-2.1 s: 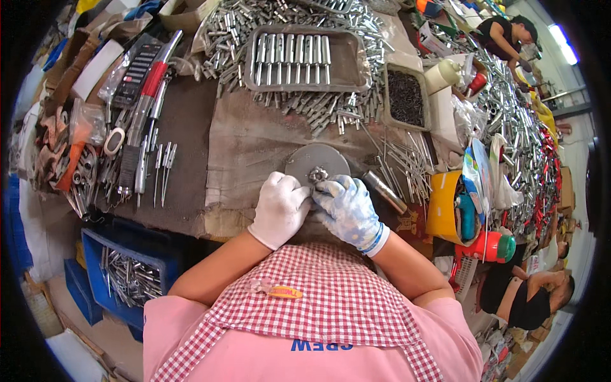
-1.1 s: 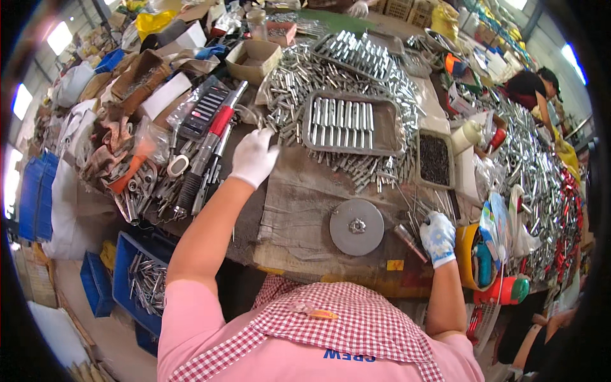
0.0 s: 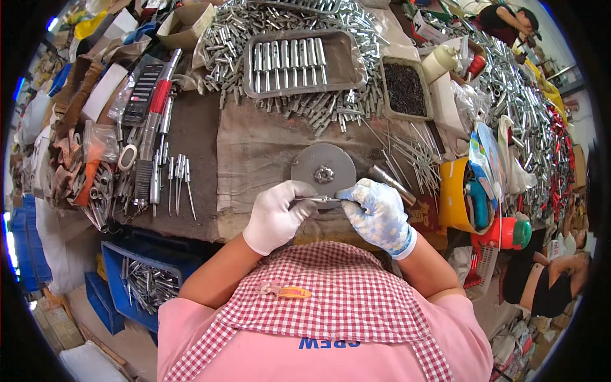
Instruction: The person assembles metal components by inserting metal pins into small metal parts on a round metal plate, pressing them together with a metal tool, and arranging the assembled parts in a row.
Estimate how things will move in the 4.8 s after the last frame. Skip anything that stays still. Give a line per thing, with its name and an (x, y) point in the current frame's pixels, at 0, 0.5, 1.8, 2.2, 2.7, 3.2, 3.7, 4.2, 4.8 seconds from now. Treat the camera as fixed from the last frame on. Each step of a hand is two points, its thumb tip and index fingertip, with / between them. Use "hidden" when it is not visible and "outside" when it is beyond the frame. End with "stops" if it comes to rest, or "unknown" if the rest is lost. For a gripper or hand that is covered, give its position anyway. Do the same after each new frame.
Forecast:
cylindrical metal striking tool: (392, 185) (392, 185) (392, 185) (392, 185) (392, 185) (392, 185) (390, 174) (342, 206) (385, 197)
small metal sleeve: (311, 199) (323, 194) (315, 194) (313, 189) (314, 192) (316, 192) (318, 195) (309, 196) (199, 187)
thin metal pin: (336, 200) (344, 193) (328, 194) hidden hidden hidden (340, 189) (342, 190) (208, 211)
left hand: (312, 201)/(309, 198) (318, 205)/(318, 198) (315, 200)/(317, 193) (316, 203)/(319, 192) (315, 203)/(319, 192) (316, 201)/(318, 193) (318, 199)/(319, 192) (315, 201)/(315, 194) (207, 175)/(208, 177)
right hand: (346, 202)/(344, 197) (351, 192)/(348, 177) (335, 202)/(327, 192) (331, 200)/(328, 193) (327, 198)/(325, 194) (328, 197)/(332, 193) (394, 198)/(404, 165) (354, 228)/(351, 194) (395, 215)/(398, 188)

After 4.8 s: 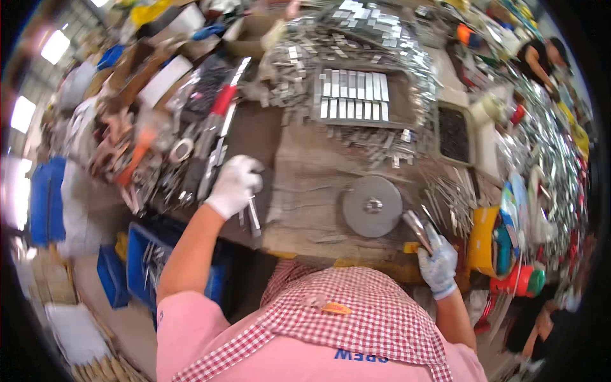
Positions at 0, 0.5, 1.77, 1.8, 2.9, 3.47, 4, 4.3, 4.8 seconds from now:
small metal sleeve: (250, 198) hidden hidden hidden (236, 180) stops
thin metal pin: (255, 222) hidden hidden hidden (230, 208) stops
small metal sleeve: hidden hidden (373, 149) (368, 150) (354, 224) (365, 236) (353, 234) (350, 224) (357, 222)
thin metal pin: hidden hidden (406, 189) (404, 189) (376, 225) (375, 238) (383, 234) (377, 221) (380, 218)
left hand: (253, 187)/(254, 189) (232, 185)/(232, 161) (366, 152)/(372, 145) (363, 154)/(370, 145) (351, 229)/(357, 224) (355, 240)/(363, 232) (349, 240)/(352, 233) (347, 228)/(348, 223) (352, 226)/(353, 220)
right hand: (423, 249)/(429, 223) (420, 218)/(424, 213) (412, 200)/(412, 200) (410, 198)/(410, 198) (381, 228)/(382, 221) (378, 242)/(377, 233) (417, 217)/(418, 205) (407, 213)/(408, 210) (370, 232)/(365, 224)

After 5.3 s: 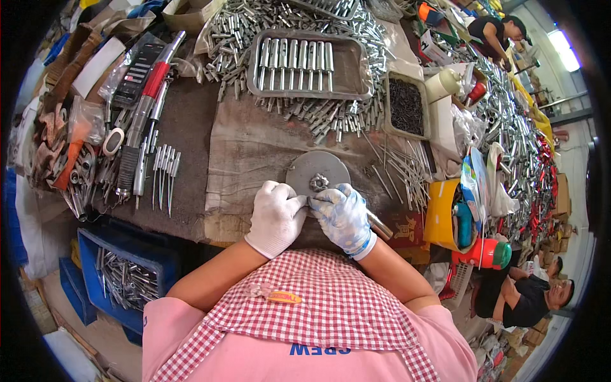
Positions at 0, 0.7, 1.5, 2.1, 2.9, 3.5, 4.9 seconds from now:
cylindrical metal striking tool: (377, 223) (371, 217) (365, 211) (337, 218) (354, 206) (394, 191) (394, 191)
small metal sleeve: (305, 200) (304, 203) (308, 203) (307, 207) (307, 206) hidden (184, 158)
thin metal pin: hidden hidden (333, 196) (339, 203) (330, 206) hidden (183, 192)
left hand: (302, 209)/(305, 200) (300, 206)/(303, 199) (303, 204)/(304, 198) (302, 209)/(305, 202) (304, 206)/(305, 201) (207, 139)/(215, 137) (300, 194)/(307, 176)
right hand: (314, 212)/(312, 204) (313, 205)/(316, 203) (370, 233)/(381, 195) (340, 240)/(344, 206) (354, 229)/(360, 200) (384, 184)/(391, 177) (350, 202)/(346, 193)

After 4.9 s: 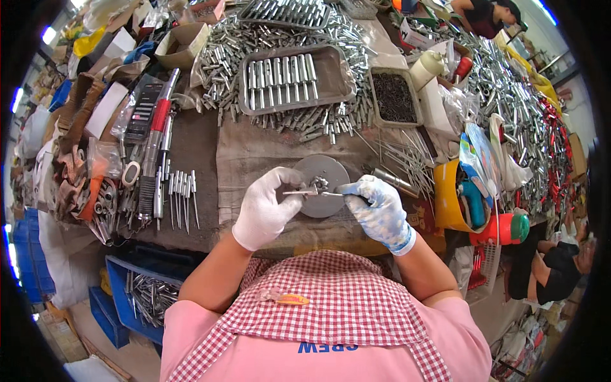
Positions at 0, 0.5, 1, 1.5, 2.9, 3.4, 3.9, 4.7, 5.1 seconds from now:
small metal sleeve: (300, 193) (317, 205) (319, 207) (311, 204) hidden (298, 207) (299, 204) (298, 204) (309, 200)
thin metal pin: (334, 195) (338, 207) (334, 208) (341, 198) hidden hidden hidden hidden hidden
left hand: (298, 198)/(302, 180) (309, 209)/(314, 200) (311, 216)/(316, 208) (309, 210)/(309, 204) (309, 212)/(306, 207) (298, 211)/(295, 209) (298, 206)/(296, 204) (297, 206)/(296, 201) (306, 205)/(308, 193)
right hand: (348, 199)/(342, 191) (349, 208)/(345, 203) (346, 212)/(341, 203) (370, 156)/(370, 154) (323, 210)/(328, 206) (310, 213)/(314, 208) (304, 211)/(309, 203) (305, 215)/(307, 200) (305, 225)/(303, 204)

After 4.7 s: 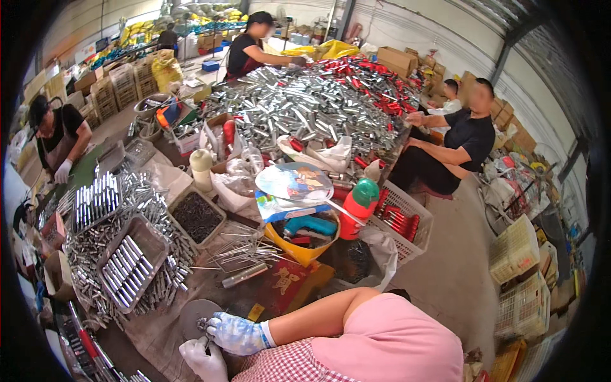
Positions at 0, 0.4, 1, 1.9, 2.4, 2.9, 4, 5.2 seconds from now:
small metal sleeve: (207, 344) (210, 336) (218, 348) (150, 368) (145, 378) (145, 378) (145, 378) hidden
thin metal pin: hidden hidden (228, 338) (185, 378) outside outside outside hidden
left hand: (210, 344)/(207, 342) (214, 339)/(207, 332) (227, 348)/(221, 346) (153, 371)/(156, 372) (224, 362)/(215, 350) (239, 355)/(229, 345) outside/(105, 306) (134, 298)/(130, 295)
right hand: (221, 344)/(213, 334) (228, 351)/(214, 340) (237, 338)/(218, 332) (223, 318)/(199, 340) (251, 357)/(224, 355) (256, 368)/(227, 361) (215, 375)/(209, 370) (218, 291)/(213, 283)

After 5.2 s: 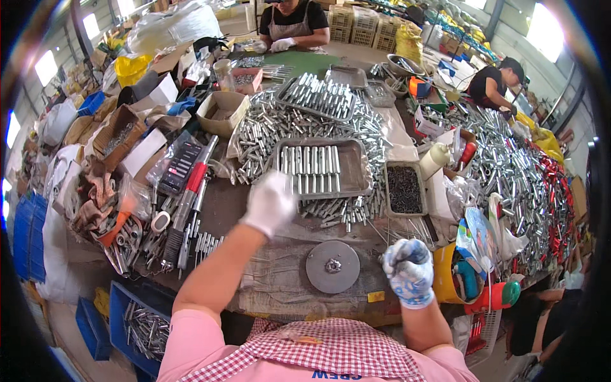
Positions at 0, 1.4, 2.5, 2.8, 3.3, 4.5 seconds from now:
small metal sleeve: hidden (302, 256) hidden hidden (310, 267) (324, 284)
thin metal pin: hidden (390, 225) hidden hidden (346, 260) (348, 283)
left hand: (292, 192)/(290, 186) (302, 260)/(306, 251) (329, 289)/(324, 295) (332, 288)/(325, 301) (308, 272)/(314, 266) (317, 287)/(323, 282)
right hand: (398, 265)/(401, 256) (401, 234)/(401, 232) (349, 302)/(338, 299) (351, 301)/(338, 298) (349, 272)/(346, 271) (354, 287)/(353, 282)

